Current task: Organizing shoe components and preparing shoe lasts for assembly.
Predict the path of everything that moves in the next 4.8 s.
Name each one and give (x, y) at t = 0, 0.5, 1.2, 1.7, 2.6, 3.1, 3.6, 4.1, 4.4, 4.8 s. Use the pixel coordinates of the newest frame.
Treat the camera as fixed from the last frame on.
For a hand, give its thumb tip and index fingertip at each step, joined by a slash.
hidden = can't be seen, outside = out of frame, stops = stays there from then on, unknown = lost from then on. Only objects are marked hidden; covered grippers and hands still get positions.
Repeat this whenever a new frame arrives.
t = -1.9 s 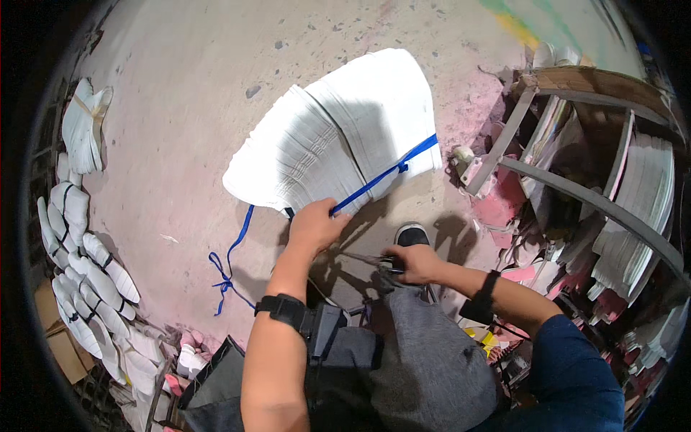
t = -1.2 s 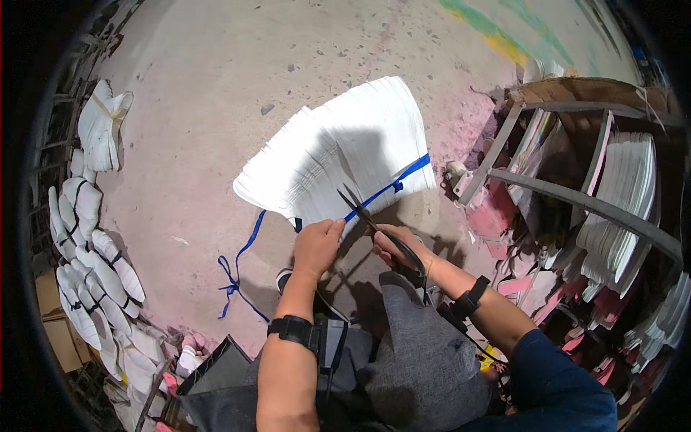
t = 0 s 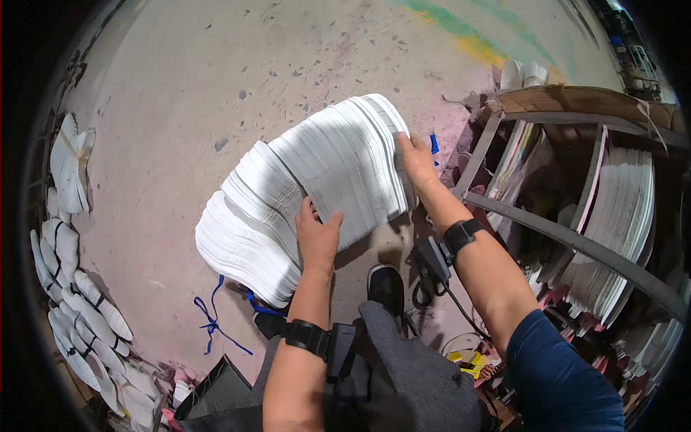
thick stack of white insoles: (345, 171) (339, 170) (338, 176) outside hidden hidden hidden hidden hidden hidden
left hand: (337, 215)/(309, 199) (349, 199)/(321, 188) (344, 230)/(319, 203) outside/(417, 352) unknown
right hand: (401, 135)/(410, 136) (374, 153)/(389, 139) (371, 203)/(400, 152) unknown

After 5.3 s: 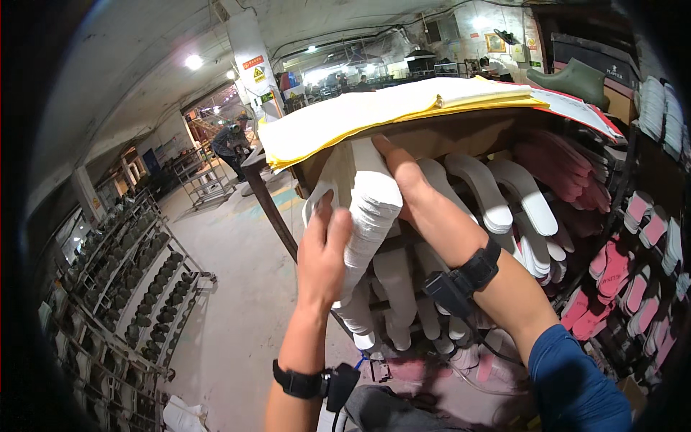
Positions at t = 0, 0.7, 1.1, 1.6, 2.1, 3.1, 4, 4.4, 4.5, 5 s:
thick stack of white insoles: (365, 211) (356, 207) (343, 218) (311, 201) (302, 195) (309, 208) (307, 219) (309, 201) (309, 200) (325, 228)
thin stack of white insoles: hidden hidden (365, 184) (377, 183) (372, 209) (374, 211) (335, 188) (343, 188) (348, 188) (398, 221)
left hand: (348, 219)/(329, 199) (375, 214)/(340, 187) (369, 217)/(330, 178) (334, 206)/(292, 185) (319, 192)/(280, 186) (343, 236)/(299, 222) (344, 236)/(286, 218) (324, 210)/(284, 180) (322, 211)/(283, 182) (362, 257)/(328, 225)
right hand: (377, 139)/(353, 150) (330, 174)/(349, 178) (349, 187)/(354, 174) (367, 198)/(368, 161) (360, 222)/(371, 193) (362, 218)/(369, 193) (319, 168)/(314, 170) (324, 186)/(332, 185) (331, 188)/(340, 177) (396, 277)/(411, 194)

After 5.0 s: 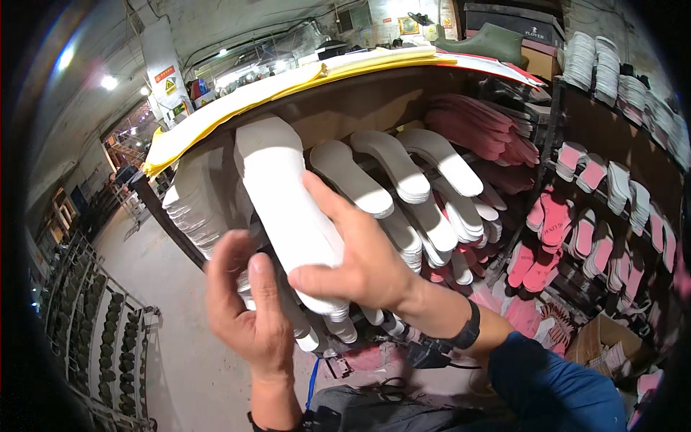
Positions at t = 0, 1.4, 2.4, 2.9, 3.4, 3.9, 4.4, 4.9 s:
thin stack of white insoles: (289, 211) (340, 202) (235, 194) (183, 204) (172, 194) (173, 187) (168, 182) (168, 188)
white insole: hidden (284, 266) (201, 290) (201, 306) (197, 326) (197, 324) (213, 322) (329, 284)
left hand: (259, 258)/(215, 230) (292, 302)/(308, 280) (193, 318)/(222, 281) (188, 335)/(215, 295) (191, 356)/(217, 319) (195, 358)/(220, 319) (218, 366)/(245, 324) (366, 350)/(365, 321)
right hand: (296, 274)/(303, 178) (376, 276)/(368, 211) (228, 219)/(242, 188) (170, 254)/(188, 189) (165, 234)/(183, 180) (168, 208)/(186, 173) (177, 199)/(191, 177) (387, 360)/(378, 312)

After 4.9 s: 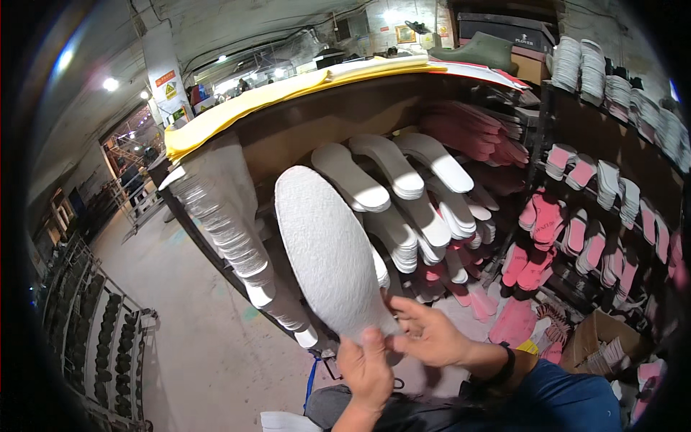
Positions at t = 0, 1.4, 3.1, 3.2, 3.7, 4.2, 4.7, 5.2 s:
thick stack of white insoles: (286, 422) (286, 422) outside outside outside (263, 425) (250, 431) (403, 314)
white insole: (335, 265) outside hidden hidden outside stops
left hand: (369, 327)/(368, 303) outside outside outside outside (276, 431)/outside (266, 431)/(267, 419) (382, 354)/(339, 321)
right hand: (389, 342)/(379, 297) (318, 343)/(312, 334) (309, 417)/(301, 409) (309, 417)/(302, 409) (302, 421)/(291, 409) (279, 418)/(262, 403) outside/(245, 406) (437, 316)/(387, 306)

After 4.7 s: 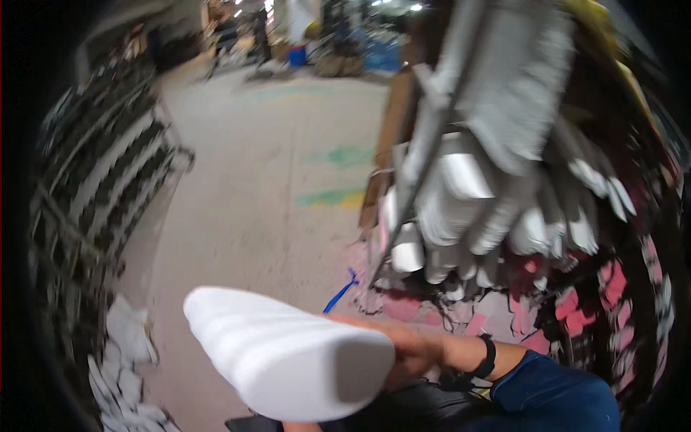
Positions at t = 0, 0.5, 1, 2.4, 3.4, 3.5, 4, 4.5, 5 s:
thick stack of white insoles: (286, 354) (608, 284) (604, 173) (572, 104) (558, 106) (555, 105) (552, 104) (551, 105) (554, 112)
left hand: (285, 349)/(289, 332) (566, 315)/(534, 262) (559, 142)/(526, 151) (561, 172)/(538, 109) (549, 187)/(528, 130) (548, 187)/(524, 131) (545, 186)/(520, 131) (551, 187)/(529, 126) (551, 196)/(526, 138)
right hand: (373, 389)/(331, 327) (603, 300)/(572, 271) (628, 168)/(593, 149) (567, 48)/(546, 48) (575, 67)/(520, 70) (574, 66)/(518, 67) (577, 68)/(521, 68) (565, 74)/(527, 80) (571, 89)/(540, 88)

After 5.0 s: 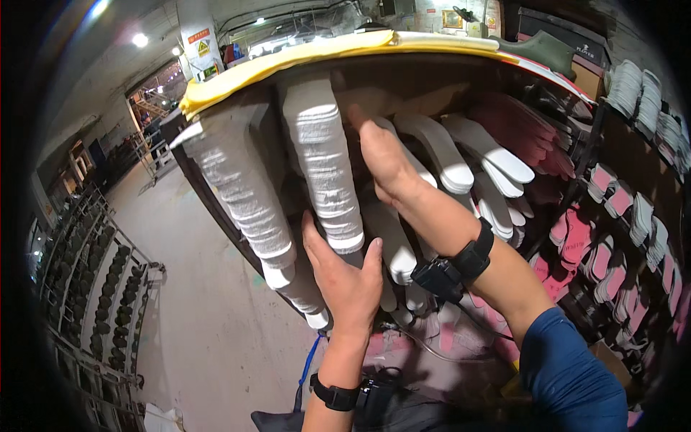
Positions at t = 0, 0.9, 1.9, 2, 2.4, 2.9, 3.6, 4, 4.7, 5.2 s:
white insole: hidden hidden outside outside outside (256, 419) (251, 420) (535, 200) hidden hidden
left hand: (375, 241)/(307, 214) (257, 417)/(237, 408) outside outside outside (294, 425)/(293, 428) (330, 414)/(316, 395) (340, 418)/(331, 403) outside/(257, 431) outside
right hand: (354, 113)/(336, 129) (381, 326)/(372, 305) (418, 256)/(414, 226) (368, 324)/(360, 307) (319, 411)/(304, 410) (323, 408)/(309, 404) (339, 420)/(322, 392) (531, 265)/(562, 223) (521, 198)/(517, 173) (334, 401)/(323, 398)

